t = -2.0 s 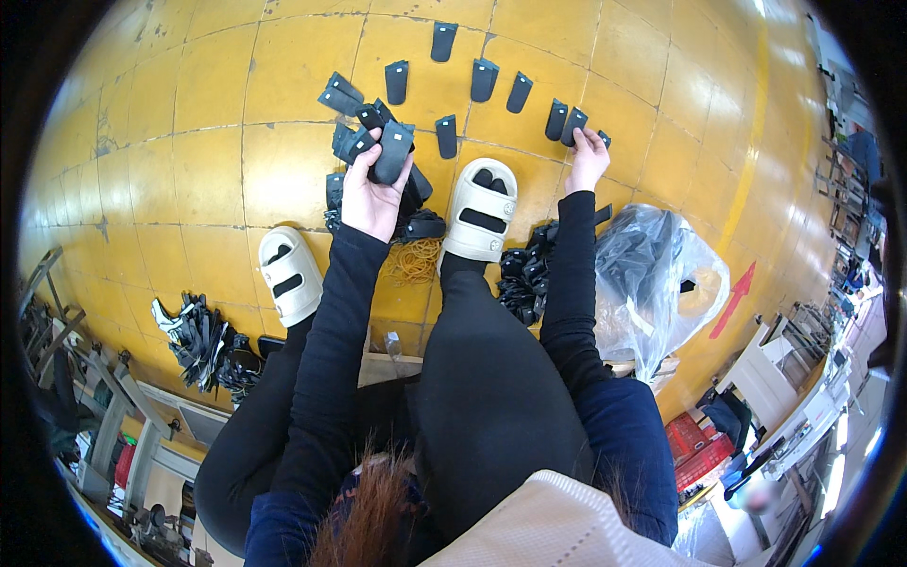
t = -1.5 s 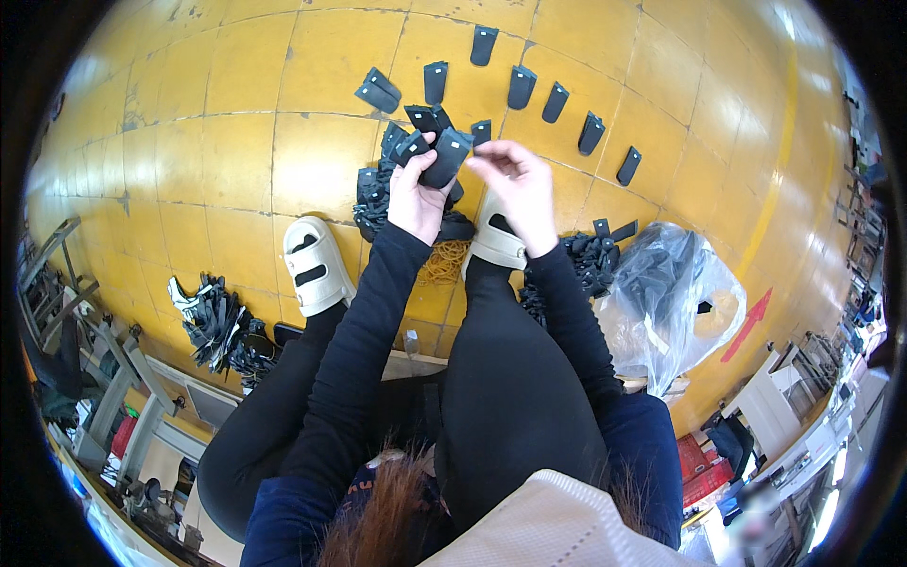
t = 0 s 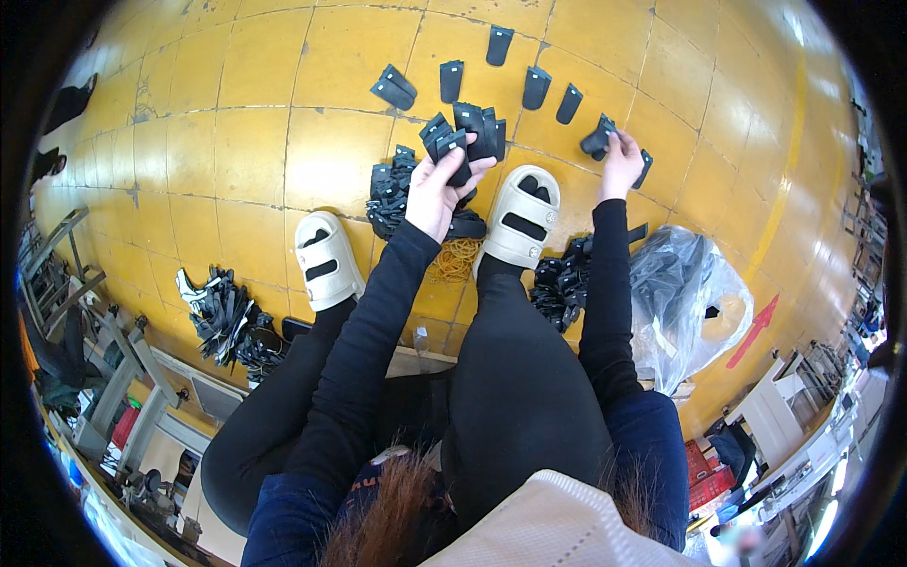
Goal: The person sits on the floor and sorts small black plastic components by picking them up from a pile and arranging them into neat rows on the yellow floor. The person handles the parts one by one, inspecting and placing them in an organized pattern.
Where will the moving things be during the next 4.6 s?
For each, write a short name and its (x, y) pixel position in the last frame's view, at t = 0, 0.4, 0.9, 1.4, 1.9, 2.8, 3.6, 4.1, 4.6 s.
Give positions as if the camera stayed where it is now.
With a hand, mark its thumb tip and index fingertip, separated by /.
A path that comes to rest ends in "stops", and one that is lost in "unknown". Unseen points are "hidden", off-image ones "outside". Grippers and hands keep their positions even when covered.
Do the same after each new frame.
small bunch of black tabs: (462, 139) (458, 141) (455, 141) (432, 140) (453, 146) (430, 140) (435, 145) (441, 141) (441, 139)
black tab with sticker: (453, 157) (468, 165) (470, 169) (591, 137) (602, 140) stops
black tab with sticker: hidden hidden hidden hidden (448, 162) (504, 101) (533, 90) stops
left hand: (454, 148)/(465, 137) (450, 147)/(467, 136) (413, 143)/(466, 139) (395, 140)/(435, 135) (418, 140)/(457, 149) (396, 135)/(437, 144) (417, 134)/(449, 144) (431, 145)/(450, 151) (413, 137)/(452, 142)
right hand: (613, 133)/(615, 130) (503, 154)/(512, 132) (476, 175)/(493, 150) (593, 141)/(605, 134) (538, 153)/(545, 141) (524, 101)/(525, 90) (447, 158)/(447, 125) (455, 172)/(463, 162) (490, 163)/(492, 148)

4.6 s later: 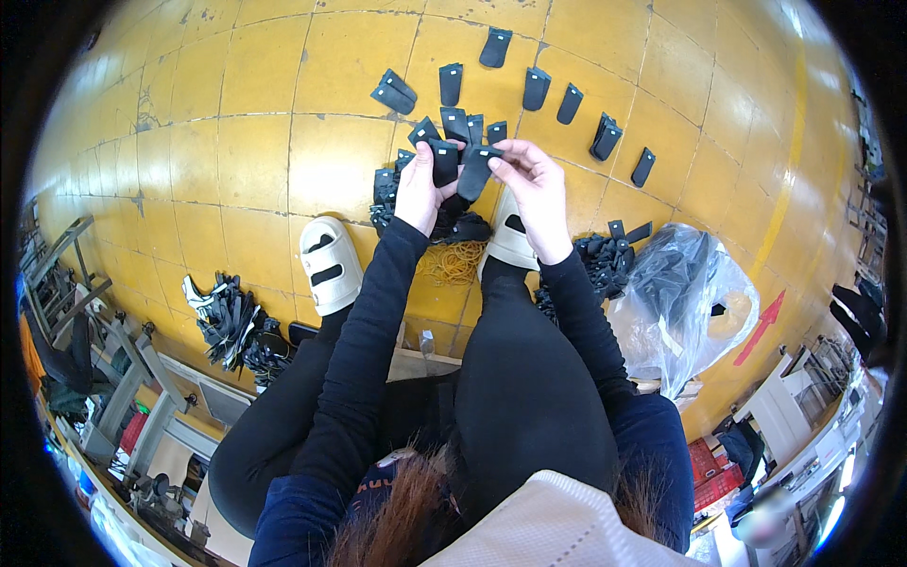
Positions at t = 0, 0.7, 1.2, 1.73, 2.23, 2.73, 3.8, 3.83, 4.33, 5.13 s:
small bunch of black tabs: (445, 142) (457, 139) (443, 131) (410, 118) (390, 121) (328, 156) (345, 177) stops
thick bunch of black tabs: hidden hidden hidden hidden hidden (450, 190) (460, 188) (460, 186) (470, 190) (466, 178)
black tab with sticker: hidden hidden (474, 137) (517, 117) (497, 49) (497, 51) hidden hidden hidden hidden
left hand: (417, 141)/(456, 145) (453, 152)/(467, 144) (455, 153)/(461, 141) (421, 134)/(438, 130) (397, 129)/(400, 121) (332, 155)/(329, 157) (445, 201)/(445, 181) (444, 200)/(444, 180) (458, 173)/(476, 167) (479, 181)/(479, 164)
right hand: (494, 165)/(496, 150) (474, 179)/(472, 162) (482, 173)/(479, 152) (524, 127)/(531, 114) (513, 53)/(514, 43) (467, 196)/(465, 179) (466, 194)/(469, 176) (467, 192)/(470, 174) (484, 181)/(485, 152) (496, 191)/(510, 171)

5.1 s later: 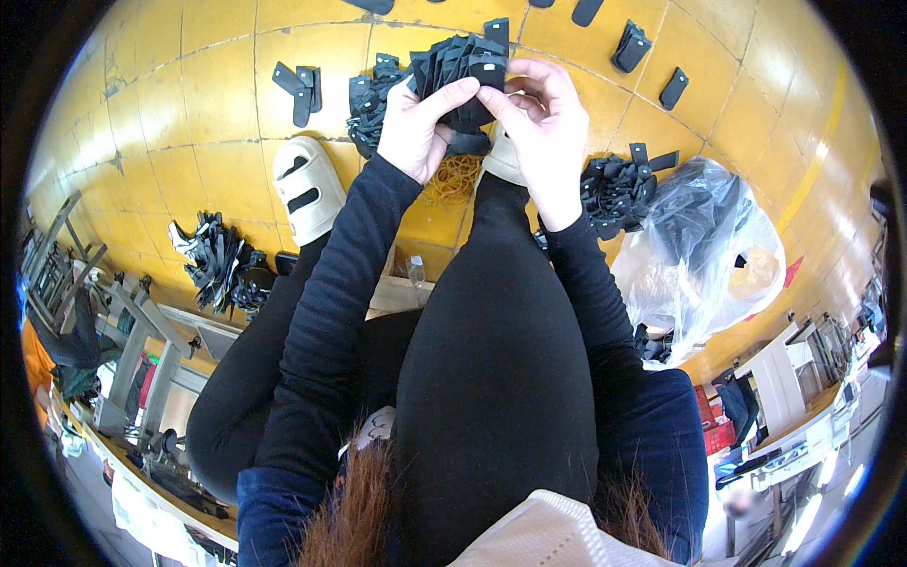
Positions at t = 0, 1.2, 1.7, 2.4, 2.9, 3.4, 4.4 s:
thick bunch of black tabs: (451, 79) (429, 71) (420, 71) (405, 63) (437, 78) (445, 81) (401, 73)
black tab with sticker: (483, 85) (638, 47) (638, 47) hidden hidden hidden hidden
black tab with sticker: hidden hidden hidden (408, 59) (583, 44) (636, 52) hidden
black tab with sticker: hidden hidden hidden hidden (444, 69) (465, 81) (633, 54)
left hand: (466, 82)/(468, 63) (455, 77)/(440, 58) (441, 65)/(429, 53) (432, 69)/(414, 50) (420, 61)/(451, 56) (445, 74)/(459, 61) (406, 61)/(411, 51)
right hand: (489, 94)/(507, 70) (598, 47)/(606, 36) (494, 65)/(504, 56) outside (593, 43)/(599, 34) (566, 50)/(568, 32) (472, 52)/(479, 29)

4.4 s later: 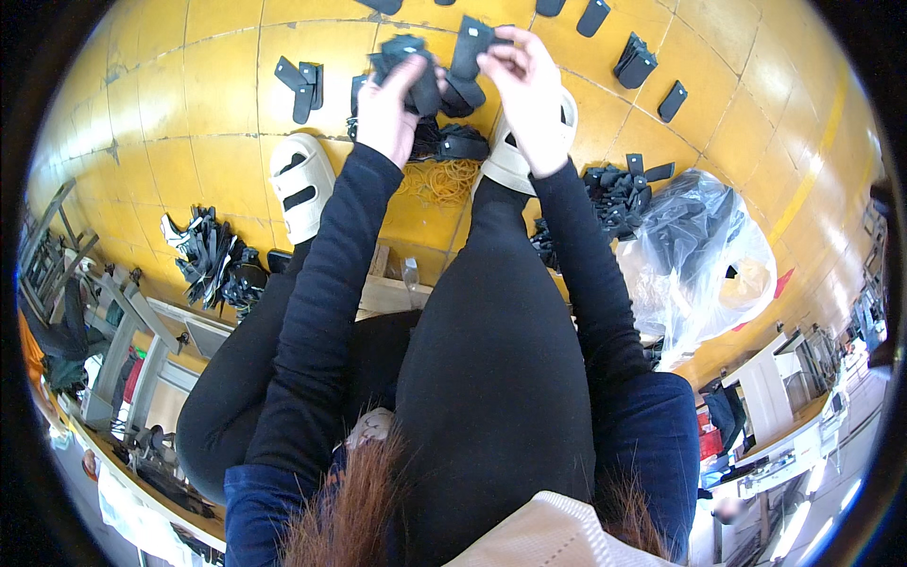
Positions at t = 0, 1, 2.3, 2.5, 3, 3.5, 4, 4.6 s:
thick bunch of black tabs: (405, 74) (346, 67) (311, 65) (322, 63) (380, 73) (398, 71) (404, 77) (387, 77)
black tab with sticker: (469, 50) (391, 12) hidden hidden hidden hidden hidden hidden
black tab with sticker: hidden (358, 63) (370, 7) outside stops
black tab with sticker: hidden hidden (320, 56) (336, 53) (437, 63) (518, 92) stops
left hand: (411, 62)/(417, 52) (344, 60)/(348, 43) (304, 62)/(298, 49) (325, 57)/(315, 44) (384, 60)/(385, 47) (400, 65)/(392, 52) (409, 71)/(406, 59) (387, 71)/(392, 61)
right hand: (477, 57)/(486, 34) (405, 8)/outside outside outside (444, 57)/(448, 48) (534, 90)/(530, 76) stops

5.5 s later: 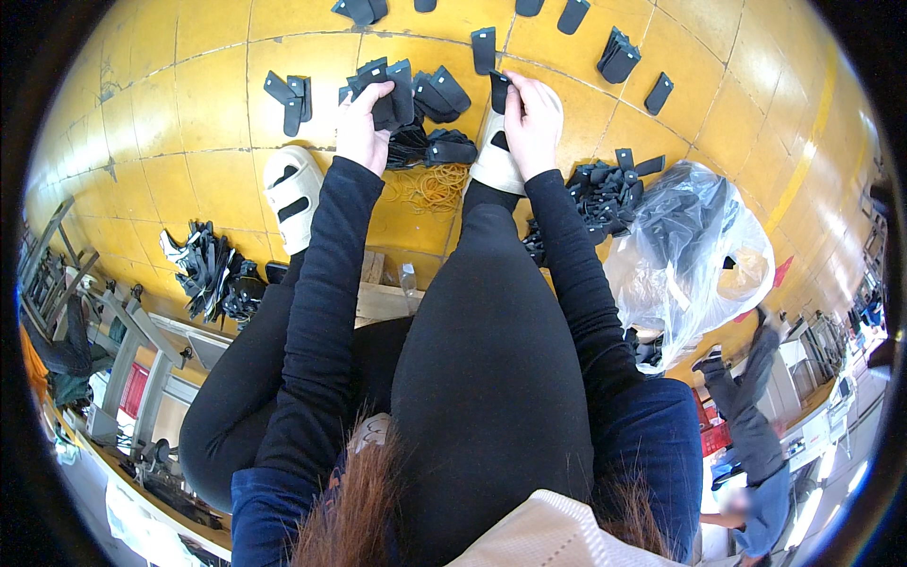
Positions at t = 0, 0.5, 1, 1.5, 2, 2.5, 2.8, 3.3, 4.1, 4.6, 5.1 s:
thick bunch of black tabs: (380, 92) (378, 93) (379, 92) (379, 94) (377, 93) (399, 86) (399, 81) (405, 83) (391, 79) (412, 81) (406, 73)
black tab with sticker: (499, 92) (498, 93) (498, 92) (499, 92) (587, 22) outside stops
black tab with sticker: (402, 91) (400, 91) (400, 90) (402, 94) (400, 87) (425, 82) (439, 82) (459, 75) (624, 58) stops
black tab with sticker: hidden hidden hidden hidden hidden hidden hidden (415, 81) (423, 85) (464, 56) outside
left hand: (385, 85)/(387, 73) (381, 85)/(383, 75) (388, 86)/(380, 75) (388, 89)/(380, 78) (385, 87)/(381, 75) (412, 84)/(403, 69) (426, 80)/(417, 62) (404, 69)/(412, 54) (412, 79)/(407, 62) (411, 74)/(420, 60) (405, 65)/(412, 51)
right hand: (511, 89)/(507, 78) (512, 88)/(506, 77) (512, 89)/(506, 78) (511, 91)/(508, 79) (599, 30)/(606, 19) outside (456, 92)/(452, 75) (470, 81)/(469, 69) (451, 91)/(451, 87) (479, 67)/(481, 67) outside

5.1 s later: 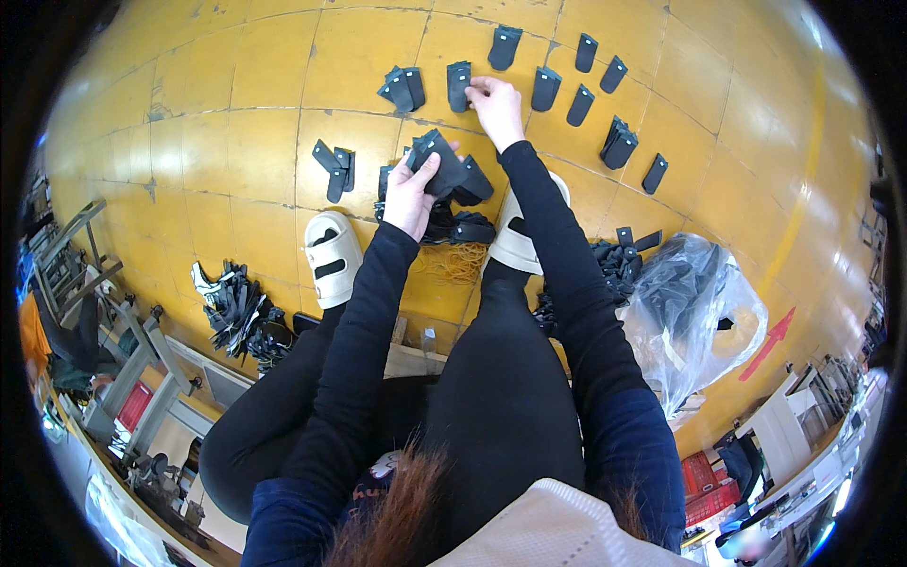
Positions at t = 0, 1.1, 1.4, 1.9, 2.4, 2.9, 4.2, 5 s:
thick bunch of black tabs: (437, 162) (432, 162) (436, 169) (432, 172) (433, 173) (446, 173) (445, 182) hidden
black tab with sticker: (445, 164) (471, 165) (475, 162) (542, 96) (537, 89) (537, 89) (537, 89) hidden
black tab with sticker: hidden hidden hidden hidden (435, 171) (489, 144) (579, 110) (579, 110)
black tab with sticker: hidden hidden hidden hidden hidden (449, 171) (491, 127) (535, 98)
black tab with sticker: hidden hidden hidden hidden hidden hidden (445, 182) (534, 162)
left hand: (436, 155)/(442, 142) (442, 162)/(443, 146) (449, 174)/(444, 154) (451, 178)/(445, 155) (453, 178)/(446, 155) (440, 164)/(453, 152) (455, 173)/(460, 156) (469, 181)/(476, 164)
right hand: (469, 91)/(473, 86) (488, 174)/(489, 164) (492, 168)/(489, 160) (544, 116)/(546, 109) (502, 153)/(497, 143) (500, 149)/(498, 140) (499, 129)/(500, 128) (536, 175)/(538, 165)

